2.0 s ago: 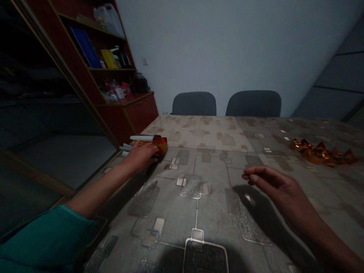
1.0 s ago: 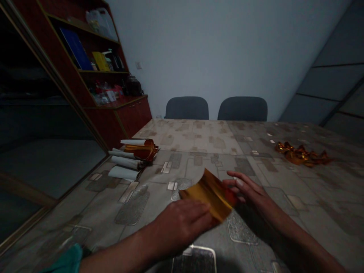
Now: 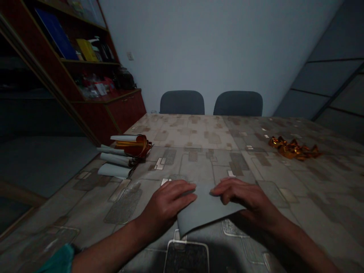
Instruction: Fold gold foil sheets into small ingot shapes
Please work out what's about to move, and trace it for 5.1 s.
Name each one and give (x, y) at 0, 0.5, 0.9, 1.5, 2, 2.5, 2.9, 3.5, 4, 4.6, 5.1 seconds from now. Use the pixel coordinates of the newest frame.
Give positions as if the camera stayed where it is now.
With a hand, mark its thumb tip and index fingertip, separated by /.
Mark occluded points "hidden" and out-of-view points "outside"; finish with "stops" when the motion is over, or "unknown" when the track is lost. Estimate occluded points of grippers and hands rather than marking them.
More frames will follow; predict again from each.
gold foil sheet with white backing: (206, 206) (206, 218) (209, 206) (211, 207) (210, 207) (210, 212) (211, 210) stops
left hand: (186, 202)/(196, 199) (179, 221)/(191, 220) (189, 219)/(192, 222) (191, 207)/(193, 191) (191, 203)/(193, 186) (192, 211)/(196, 192) (192, 208)/(195, 192) (194, 214)/(205, 204) outside/(217, 218) outside/(217, 220) outside/(219, 224)
right hand: (226, 205)/(222, 208) (231, 220)/(223, 226) (230, 218)/(232, 230) (231, 207)/(236, 219) (230, 206)/(233, 213) (231, 207)/(234, 212) (229, 205)/(233, 212) (229, 203)/(232, 211) (229, 204)/(232, 211) (230, 203)/(230, 209) (230, 204)/(230, 209)

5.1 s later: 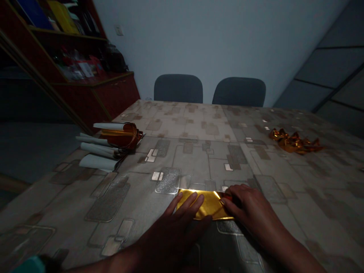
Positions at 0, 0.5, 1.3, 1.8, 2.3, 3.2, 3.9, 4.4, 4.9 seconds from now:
gold foil sheet with white backing: (206, 204) (204, 201) (205, 204) (205, 205) (204, 200) (205, 201) (209, 190) stops
left hand: outside/(212, 220) outside/(214, 218) (168, 255)/(194, 220) (164, 248)/(186, 219) (200, 219)/(210, 215) (183, 219)/(190, 214) (193, 213)/(194, 214) (191, 222)/(190, 208) (189, 208)/(188, 210)
right hand: (225, 199)/(225, 204) (219, 230)/(208, 204) (233, 257)/(216, 222) (237, 241)/(225, 225) (209, 214)/(195, 193) (224, 222)/(215, 196) (198, 215)/(199, 214) (202, 206)/(201, 211) (200, 207)/(201, 211)

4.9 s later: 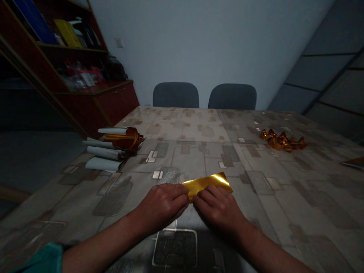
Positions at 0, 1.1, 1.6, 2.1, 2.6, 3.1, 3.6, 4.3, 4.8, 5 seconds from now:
gold foil sheet with white backing: (205, 187) (199, 182) (199, 195) (209, 200) (208, 199) (204, 200) (206, 198) (206, 199) stops
left hand: (187, 200)/(186, 204) (180, 195)/(183, 191) (185, 206)/(192, 201) (192, 210)/(192, 217) (189, 201)/(191, 197) (188, 194)/(192, 188) (194, 237)/(199, 207) (198, 251)/(205, 205) (193, 252)/(207, 211) (192, 252)/(205, 213)
right hand: (196, 199)/(197, 204) (237, 174)/(233, 176) (202, 195)/(206, 206) (197, 213)/(201, 217) (201, 207)/(206, 218) (205, 197)/(209, 208) (204, 198)/(207, 207) (205, 197)/(208, 206) (208, 199)/(202, 195) (209, 206)/(200, 191)

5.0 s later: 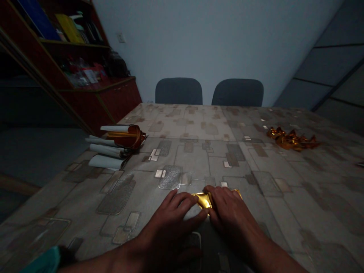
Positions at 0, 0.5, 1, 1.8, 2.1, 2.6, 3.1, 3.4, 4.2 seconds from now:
gold foil sheet with white backing: (211, 201) (210, 202) (209, 204) (216, 200) (212, 201) (200, 195) (197, 194) (197, 194) (199, 191)
left hand: (195, 253)/(210, 214) (191, 248)/(208, 209) (199, 254)/(212, 213) (189, 235)/(205, 206) (181, 234)/(199, 204) (183, 233)/(196, 199) (181, 225)/(191, 193) (181, 224)/(193, 196) (183, 232)/(195, 199)
right hand: (213, 207)/(204, 191) (212, 208)/(203, 198) (215, 213)/(208, 203) (231, 183)/(222, 179) (220, 187)/(211, 186) (202, 207)/(190, 197) (203, 205)/(193, 189) (203, 205)/(193, 189) (199, 211)/(195, 205)

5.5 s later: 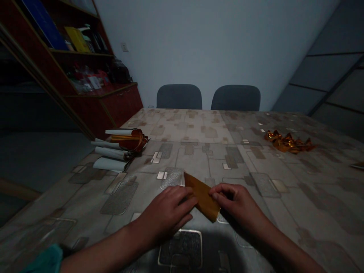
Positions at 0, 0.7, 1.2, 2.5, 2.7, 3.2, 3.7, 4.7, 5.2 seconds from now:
gold foil sheet with white backing: (203, 196) (198, 199) (198, 201) (205, 207) (204, 208) (205, 207) (206, 205) (207, 207) (209, 209)
left hand: (189, 210)/(196, 199) (180, 206)/(186, 212) (177, 224)/(190, 219) (183, 211)/(183, 216) (181, 212)/(182, 217) (184, 209)/(186, 214) (197, 253)/(203, 231) (200, 257)/(208, 228) (199, 268)/(209, 228)
right hand: (211, 193)/(208, 199) (218, 218)/(202, 188) (202, 213)/(200, 216) (210, 212)/(213, 221) (210, 211)/(213, 221) (209, 211)/(212, 219) (210, 211)/(212, 221) (217, 214)/(212, 217) (222, 214)/(217, 209)

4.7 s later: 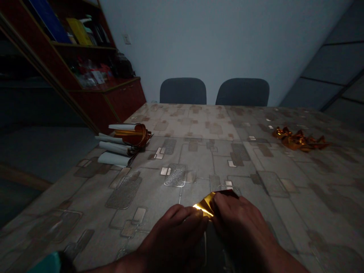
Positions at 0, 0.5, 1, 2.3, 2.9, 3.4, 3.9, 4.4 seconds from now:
gold foil sheet with white backing: (212, 204) (213, 206) (210, 202) (204, 197) (208, 201) stops
left hand: (204, 253)/(212, 225) (202, 263)/(213, 225) (197, 263)/(208, 213) (180, 218)/(190, 190) (195, 233)/(212, 207) (194, 244)/(213, 213) (204, 209)/(208, 206) (201, 201)/(207, 184)
right hand: (221, 211)/(216, 214) (226, 211)/(222, 206) (221, 205)/(217, 204) (213, 217)/(198, 209) (214, 207)/(204, 210) (217, 200)/(212, 199) (220, 198)/(218, 196) (222, 202)/(215, 189)

